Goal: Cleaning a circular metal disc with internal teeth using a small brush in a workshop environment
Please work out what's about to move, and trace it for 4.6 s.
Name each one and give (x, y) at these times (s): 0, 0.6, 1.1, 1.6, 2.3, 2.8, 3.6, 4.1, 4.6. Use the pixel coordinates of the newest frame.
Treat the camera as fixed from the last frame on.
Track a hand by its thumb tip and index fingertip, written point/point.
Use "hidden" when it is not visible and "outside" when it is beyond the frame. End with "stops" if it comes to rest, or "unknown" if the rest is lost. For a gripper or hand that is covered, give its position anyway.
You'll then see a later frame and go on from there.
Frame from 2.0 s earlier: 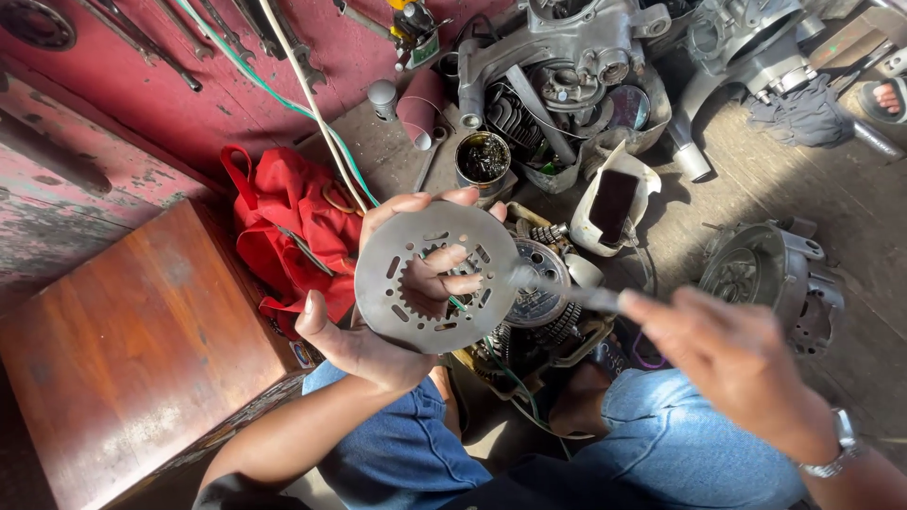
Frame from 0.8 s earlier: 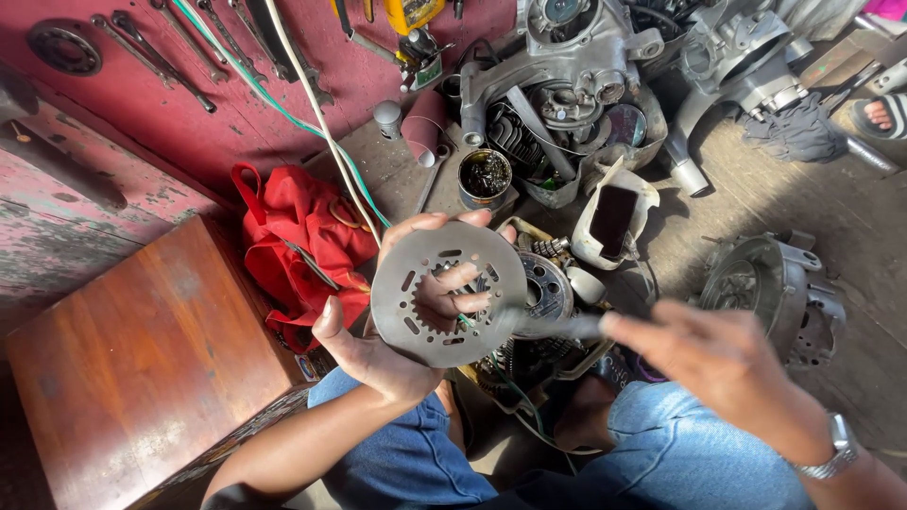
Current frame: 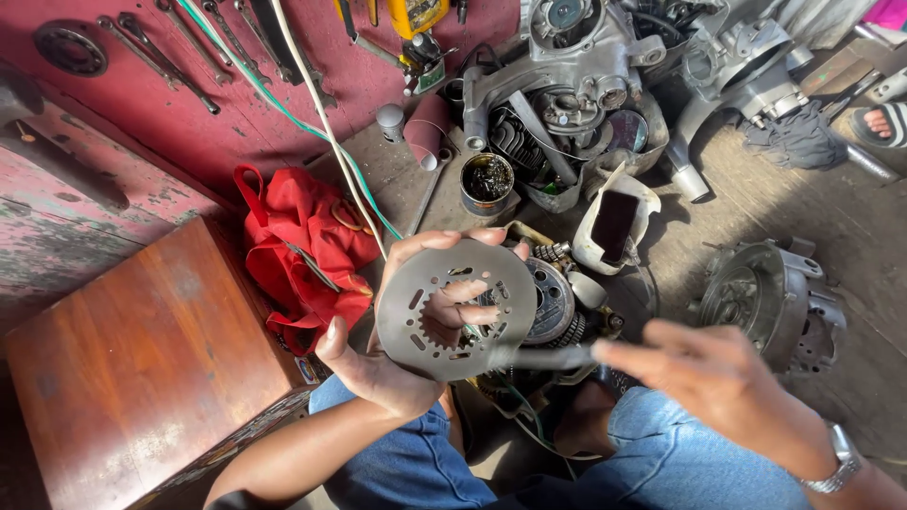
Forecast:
metal disc with internal teeth: (456, 309) (456, 302) (455, 300) (457, 304) (460, 299) (467, 298) (473, 291) (466, 295) (475, 288)
blue and clear toothbrush: (574, 357) (595, 317) (601, 308) (582, 336) (576, 348) (569, 366) (597, 316) (595, 318) (583, 322)
left hand: (337, 319)/(453, 241) (346, 315)/(451, 237) (345, 313)/(450, 234) (344, 318)/(451, 240) (347, 311)/(456, 238) (368, 311)/(460, 240) (380, 311)/(459, 243) (373, 314)/(456, 244) (379, 288)/(471, 228)
right hand: (635, 366)/(607, 346) (656, 340)/(641, 313) (657, 337)/(645, 309) (638, 353)/(622, 331) (633, 360)/(603, 340) (628, 364)/(589, 357) (653, 323)/(635, 314) (651, 326)/(631, 310) (633, 339)/(619, 315)

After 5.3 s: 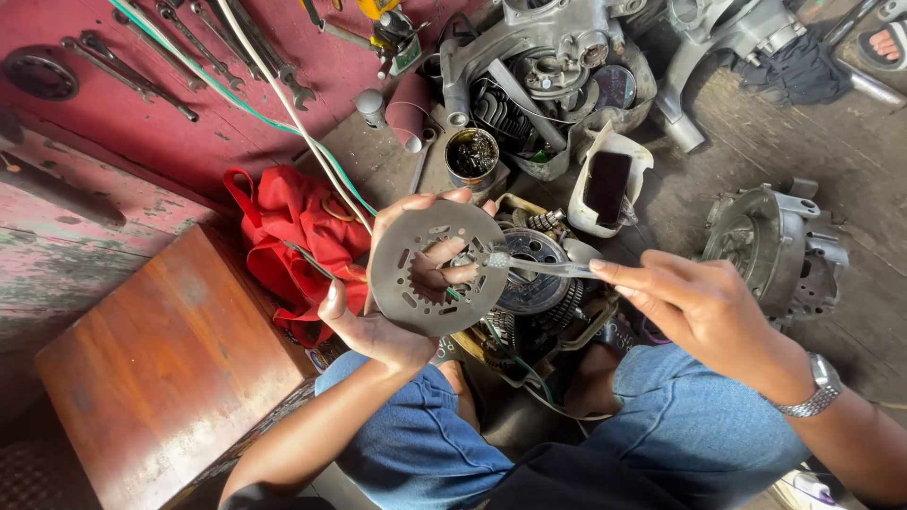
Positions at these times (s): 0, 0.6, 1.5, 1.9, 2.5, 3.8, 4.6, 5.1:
metal disc with internal teeth: (439, 268) (433, 276) (434, 284) (433, 286) (430, 284) (421, 285) (416, 292) (418, 296)
blue and clear toothbrush: (574, 271) (549, 320) (561, 304) (567, 296) (559, 311) (579, 281) (572, 355) (579, 309)
left hand: (345, 279)/(428, 205) (338, 291)/(425, 218) (338, 305)/(433, 223) (334, 308)/(432, 227) (324, 303)/(429, 222) (317, 299)/(422, 214) (303, 308)/(424, 220) (308, 310)/(429, 226)
right hand: (628, 288)/(601, 263) (600, 328)/(569, 312) (614, 322)/(586, 292) (628, 309)/(597, 280) (610, 331)/(579, 303) (632, 305)/(606, 274) (608, 356)/(587, 324) (610, 325)/(604, 305)

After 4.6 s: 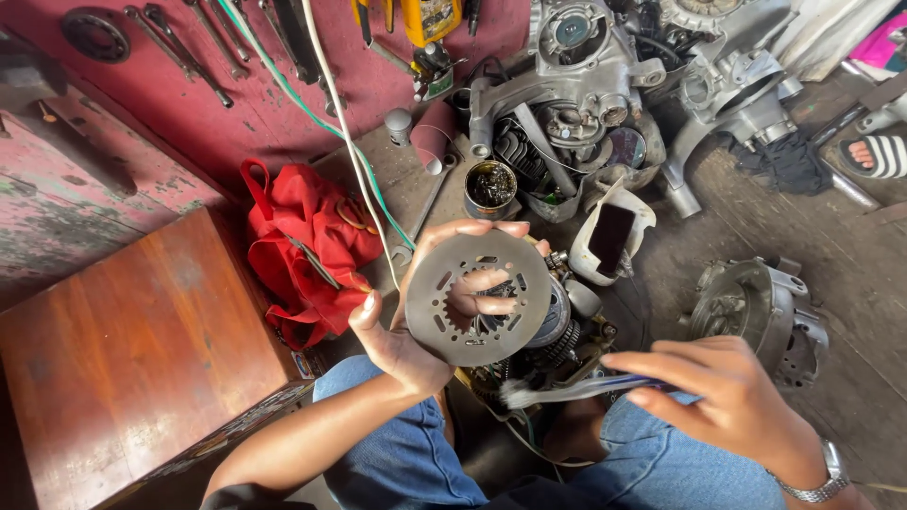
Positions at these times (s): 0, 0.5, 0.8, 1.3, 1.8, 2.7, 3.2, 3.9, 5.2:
metal disc with internal teeth: (478, 297) (481, 301) (482, 303) (481, 304) (487, 299) (496, 293) (490, 295) (487, 294) (477, 292)
blue and clear toothbrush: (592, 387) (599, 344) (585, 361) (595, 346) (591, 350) (595, 338) (594, 339) (594, 343) (609, 323)
left hand: (375, 295)/(489, 232) (381, 297)/(494, 237) (381, 301)/(496, 241) (382, 301)/(492, 238) (387, 296)/(498, 238) (405, 289)/(506, 236) (397, 295)/(501, 239) stops
right hand: (629, 392)/(611, 358) (629, 363)/(624, 344) (612, 374)/(610, 357) (626, 365)/(621, 346) (622, 368)/(614, 350) (630, 355)/(625, 333) (628, 356)/(624, 335) (626, 356)/(623, 335) (640, 339)/(633, 320)

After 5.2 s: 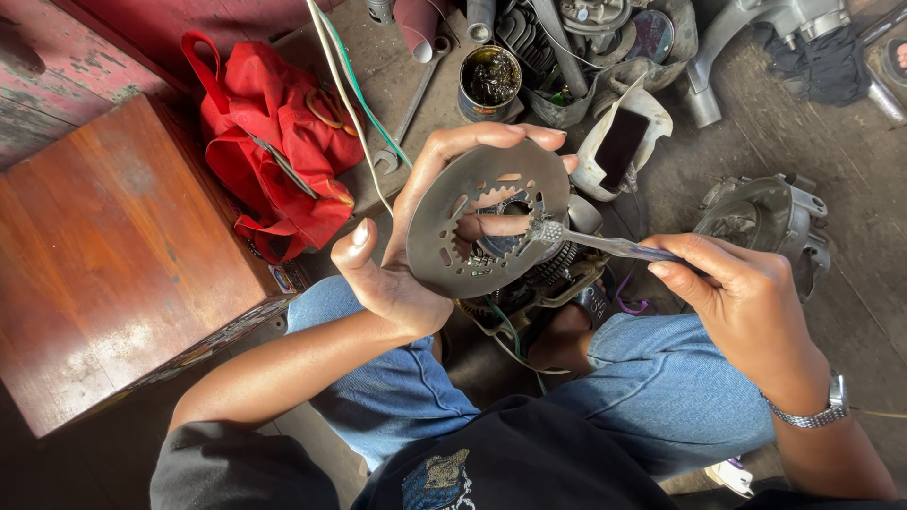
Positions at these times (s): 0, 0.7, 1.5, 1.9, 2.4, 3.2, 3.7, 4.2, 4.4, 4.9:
metal disc with internal teeth: (489, 217) (489, 218) (538, 388) (558, 399) (557, 407) (520, 324) (537, 335) (530, 329) (521, 336) (537, 368)
blue and clear toothbrush: (626, 248) (628, 248) (656, 294) (687, 328) (690, 340) (654, 343) stops
left hand: (368, 218)/(519, 142) (372, 218)/(522, 145) (422, 499)/(599, 434) (573, 495)/(636, 483) (579, 468)/(643, 474) (388, 382)/(546, 327) (404, 376)/(555, 353) (401, 368)/(562, 340) (379, 390)/(555, 338) (383, 418)/(572, 412)
right hand: (660, 268)/(654, 246) (662, 266)/(656, 243) (685, 277)/(685, 248) (726, 259)/(714, 276) (722, 311)/(723, 282) (703, 335)/(694, 287) (693, 334)/(679, 290) (691, 335)/(677, 292) (685, 333)/(675, 292) (671, 335)/(673, 300)

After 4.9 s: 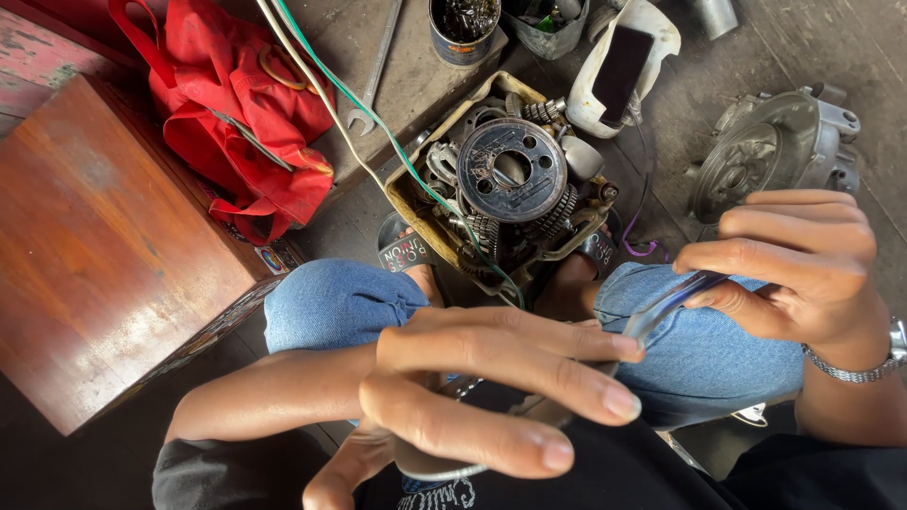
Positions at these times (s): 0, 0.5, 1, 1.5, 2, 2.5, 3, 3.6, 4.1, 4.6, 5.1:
metal disc with internal teeth: (503, 408) (502, 397) (510, 400) (509, 410) (559, 433) (561, 439) (561, 435) (562, 436) (486, 375) (463, 327) (492, 303)
blue and clear toothbrush: (660, 312) (662, 312) (665, 314) (666, 313) (691, 345) (710, 372) (702, 358) (712, 355) (671, 284) (640, 292) (625, 286)
left hand: (302, 506)/(551, 457) (307, 497)/(556, 436) (315, 495)/(556, 446) (353, 478)/(557, 475) (516, 494)/(597, 481) (567, 495)/(642, 478) (563, 505)/(569, 471) outside/(612, 492) (328, 474)/(576, 401) (272, 396)/(517, 300) (332, 279)/(529, 238)
right hand: (680, 303)/(682, 261) (686, 310)/(682, 262) (691, 308)/(690, 261) (698, 308)/(689, 259) (725, 323)/(723, 270) (750, 349)/(768, 294) (748, 345)/(761, 285) (759, 328)/(769, 278) (711, 269)/(723, 233) (678, 277)/(686, 251) (657, 263)/(666, 248)

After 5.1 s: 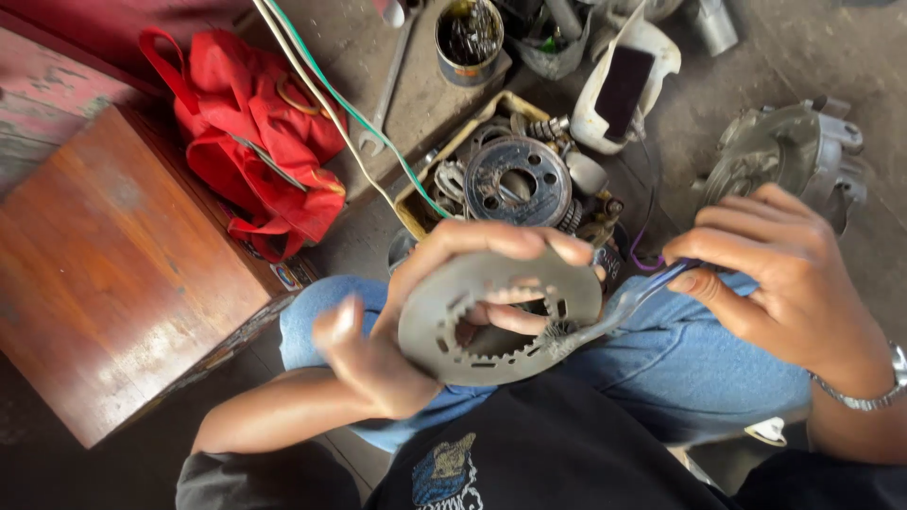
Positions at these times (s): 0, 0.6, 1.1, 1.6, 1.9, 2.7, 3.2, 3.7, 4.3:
metal disc with internal teeth: (500, 316) (511, 252) (513, 247) (498, 241) (484, 237) (488, 266) (498, 274) (566, 430) (579, 480)
blue and clear toothbrush: (631, 300) (637, 244) (648, 231) (660, 257) (662, 226) (636, 247) (638, 251) (683, 345) (738, 392)
left hand: (355, 294)/(534, 255) (452, 205)/(514, 210) (503, 230)/(538, 212) (475, 234)/(510, 205) (461, 225)/(486, 194) (464, 267)/(508, 229) (467, 281)/(507, 233) (477, 471)/(583, 395) outside/(624, 479)
right hand: (661, 278)/(670, 263) (678, 258)/(680, 259) (685, 255)/(683, 245) (700, 246)/(662, 227) (691, 260)/(673, 210) (680, 269)/(645, 236) (688, 271)/(649, 241) (698, 352)/(703, 299) (732, 423)/(751, 318)

